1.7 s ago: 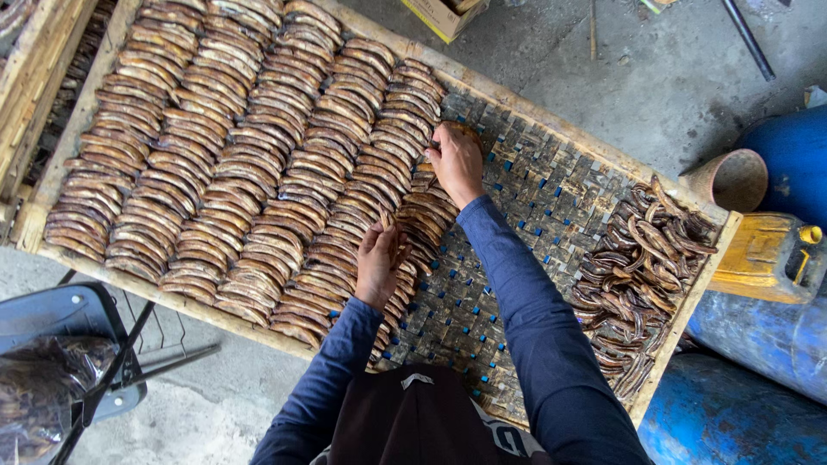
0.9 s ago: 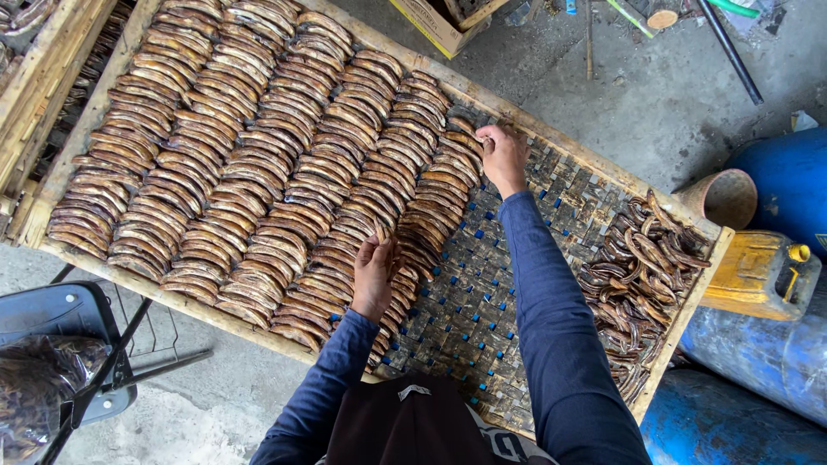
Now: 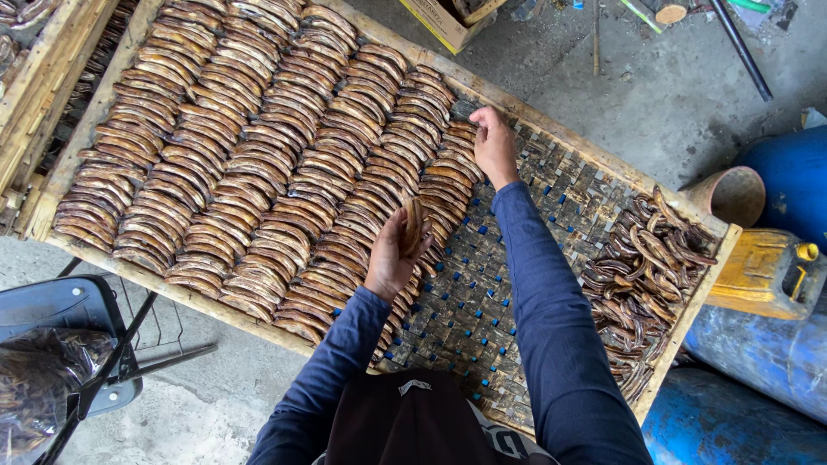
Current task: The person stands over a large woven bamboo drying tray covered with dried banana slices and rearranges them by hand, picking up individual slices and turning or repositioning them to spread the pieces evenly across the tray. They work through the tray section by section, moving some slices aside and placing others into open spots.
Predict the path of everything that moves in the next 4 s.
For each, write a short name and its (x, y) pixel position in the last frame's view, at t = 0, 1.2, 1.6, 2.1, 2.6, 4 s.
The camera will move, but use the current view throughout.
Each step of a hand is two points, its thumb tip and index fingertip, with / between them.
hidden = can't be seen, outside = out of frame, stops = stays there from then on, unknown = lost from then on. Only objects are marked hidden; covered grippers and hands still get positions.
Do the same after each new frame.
golden banana slice: hidden (426, 199) (457, 158) (466, 122) (472, 116) (472, 116)
tan dried banana slice: (411, 222) (412, 195) (387, 207) (377, 220) (391, 224) (437, 207)
left hand: (396, 212)/(414, 206) (415, 208)/(413, 203) (389, 213)/(388, 213) (382, 235)/(379, 232) (385, 233)/(389, 232) (416, 204)/(414, 191)
right hand: (478, 122)/(472, 110) (425, 226)/(431, 216) (474, 168)/(469, 161) (479, 118)/(481, 112) (488, 117)/(488, 115) (438, 221)/(435, 206)

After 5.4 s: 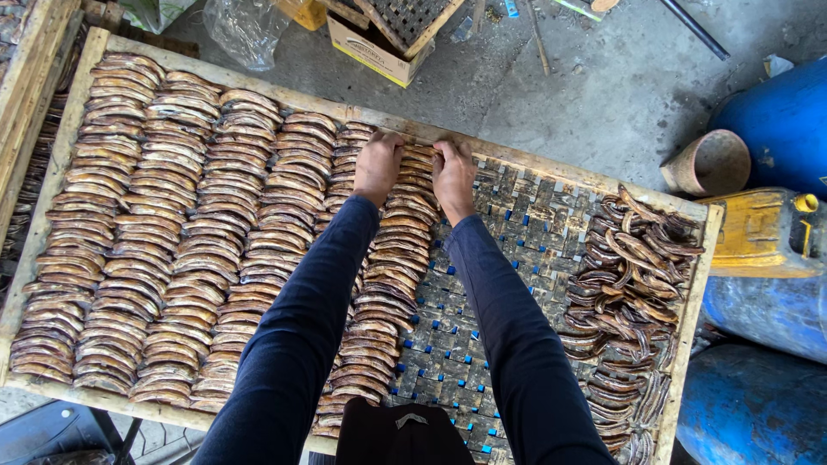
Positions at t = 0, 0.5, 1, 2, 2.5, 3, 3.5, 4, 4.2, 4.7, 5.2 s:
thin dried banana slice: hidden hidden hidden (502, 249) (416, 138) (419, 142) (423, 141) (423, 141) (423, 141) hidden hidden
bunch of dried banana slices: hidden hidden hidden hidden hidden hidden hidden (633, 323) (633, 323) (637, 286) (643, 286)
left hand: (404, 145)/(402, 138) (391, 155)/(392, 144) (380, 151)/(380, 148) (449, 278)/(438, 243) (394, 133)/(393, 131) (391, 131)/(392, 127) (332, 275)/(329, 269) (418, 368)/(420, 356) (428, 382)/(430, 369) (388, 404)/(386, 395) (393, 405)/(395, 394)
right hand: (436, 155)/(437, 145) (447, 157)/(447, 150) (483, 232)/(485, 224) (502, 230)/(511, 214) (433, 143)/(437, 138) (449, 147)/(444, 140) (563, 341)/(568, 334) (589, 351)/(604, 336) (606, 310)/(638, 292) (579, 293)/(610, 252) (620, 270)/(642, 263)

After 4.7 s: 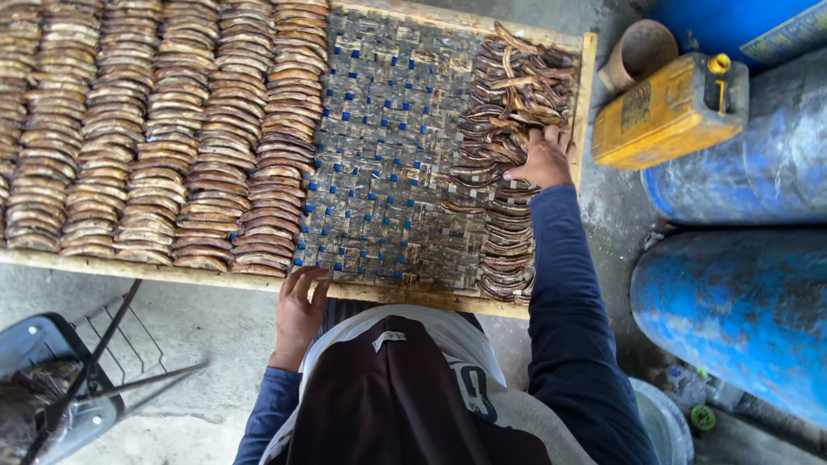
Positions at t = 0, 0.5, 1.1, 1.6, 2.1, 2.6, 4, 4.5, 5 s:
bunch of dried banana slices: (543, 139) (551, 142) (361, 238) (306, 235) (304, 233) (274, 258) (301, 254) (277, 256) (293, 258)
pale brown banana slice: hidden hidden hidden hidden (334, 216) (321, 267) hidden (322, 276) (322, 276)
golden brown banana slice: hidden hidden hidden hidden hidden hidden (316, 253) (326, 261) (327, 267)
left hand: (327, 281)/(323, 272) (331, 279)/(331, 269) (356, 201)/(396, 220) (310, 212)/(326, 208) (316, 219)/(318, 205) (281, 244)/(291, 237) (321, 254)/(318, 231) (295, 249)/(290, 235) (309, 252)/(306, 240)
right hand: (510, 177)/(532, 132) (545, 149)/(563, 138) (372, 224)/(372, 207) (363, 226)/(367, 213) (352, 224)/(357, 220) (346, 265)/(342, 257) (335, 266)/(342, 259) (350, 260)/(348, 249) (361, 256)/(360, 251)

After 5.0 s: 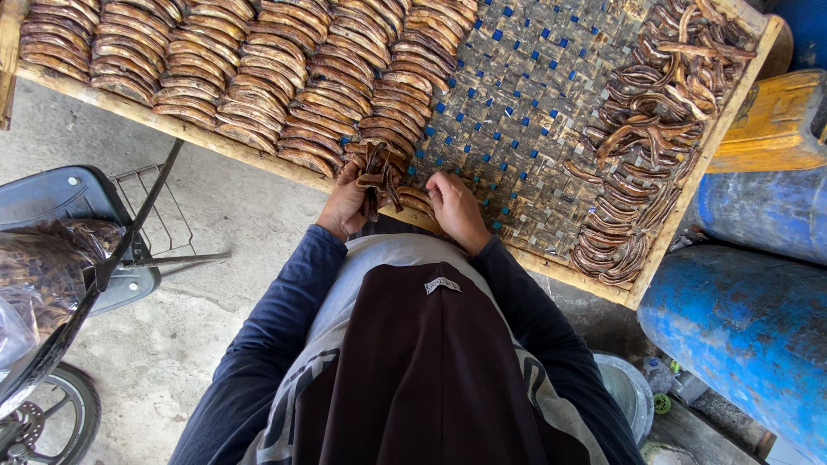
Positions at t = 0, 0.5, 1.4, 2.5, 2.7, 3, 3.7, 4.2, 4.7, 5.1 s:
bunch of dried banana slices: (376, 177) (387, 174) (386, 167) (396, 157) (400, 157) (397, 154) (379, 158) (362, 161) (372, 166) (385, 171)
left hand: (378, 173)/(377, 159) (385, 165)/(387, 152) (387, 174)/(385, 157) (405, 169)/(399, 141) (406, 173)/(406, 143) (409, 166)/(398, 146) (378, 147)/(381, 137) (358, 147)/(360, 137) (364, 149)/(382, 142) (377, 151)/(403, 148)
right hand: (432, 191)/(433, 187) (410, 198)/(420, 178) (434, 196)/(440, 188) (430, 184)/(435, 181) (433, 185)/(437, 183) (447, 182)/(450, 178) (433, 179)/(427, 169) (425, 180)/(421, 173) (422, 176)/(422, 171) (431, 157)/(434, 147)

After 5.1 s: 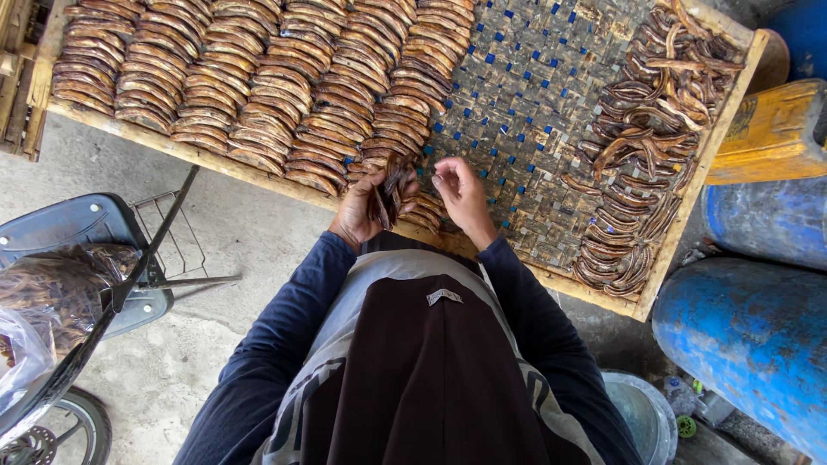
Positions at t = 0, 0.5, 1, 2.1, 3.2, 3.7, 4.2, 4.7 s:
bunch of dried banana slices: (389, 191) (390, 198) (375, 193) (387, 187) (389, 196) (377, 193) (392, 185) (395, 162)
dark dried banana slice: hidden (415, 189) (455, 160) (424, 186) stops
left hand: (380, 172)/(406, 169) (395, 186)/(400, 177) (381, 181)/(383, 175) (399, 184)/(394, 176) (393, 172)/(395, 167) (380, 167)/(375, 162) (414, 180)/(408, 165) (410, 177)/(403, 159)
right hand: (432, 177)/(435, 167) (421, 189)/(431, 165) (458, 169)/(454, 150) (447, 197)/(447, 190) (442, 174)/(445, 170) (423, 174)/(427, 168) (433, 163)/(432, 150) (440, 177)/(442, 172)

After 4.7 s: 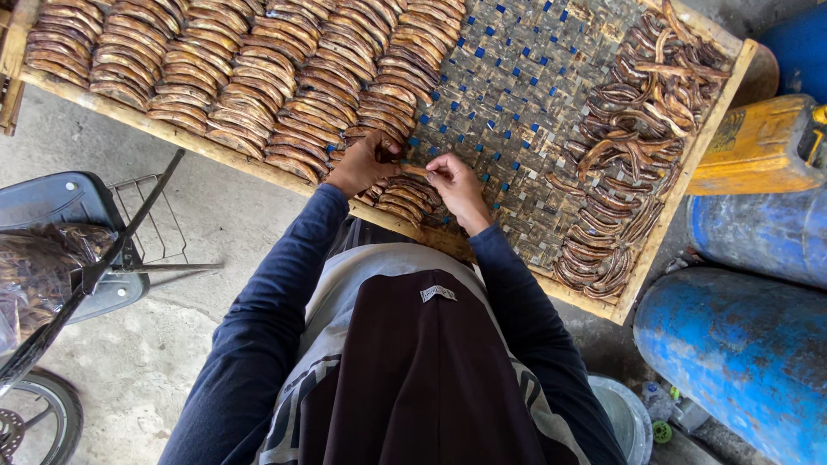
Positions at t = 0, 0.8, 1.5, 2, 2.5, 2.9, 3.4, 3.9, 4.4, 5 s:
bunch of dried banana slices: (384, 155) (383, 153) (392, 174) (391, 184) (387, 171) (384, 167) (391, 158) (379, 173) (383, 175) hidden
reddish brown banana slice: hidden hidden hidden hidden hidden hidden hidden hidden (403, 164) (425, 166)
left hand: (398, 171)/(392, 153) (398, 157)/(393, 149) (403, 150)/(401, 139) (431, 162)/(427, 152) (409, 150)/(408, 151) (408, 154)/(401, 151) (406, 173)/(392, 151) (378, 137)/(379, 145) (388, 140)/(392, 142) (412, 161)/(409, 146)
right hand: (429, 172)/(431, 167) (447, 182)/(447, 176) (434, 160)/(437, 150) (424, 170)/(421, 150) (430, 171)/(430, 158) (428, 174)/(427, 163) (435, 179)/(441, 171) (437, 175)/(444, 168) (422, 174)/(423, 169) (445, 175)/(446, 172)

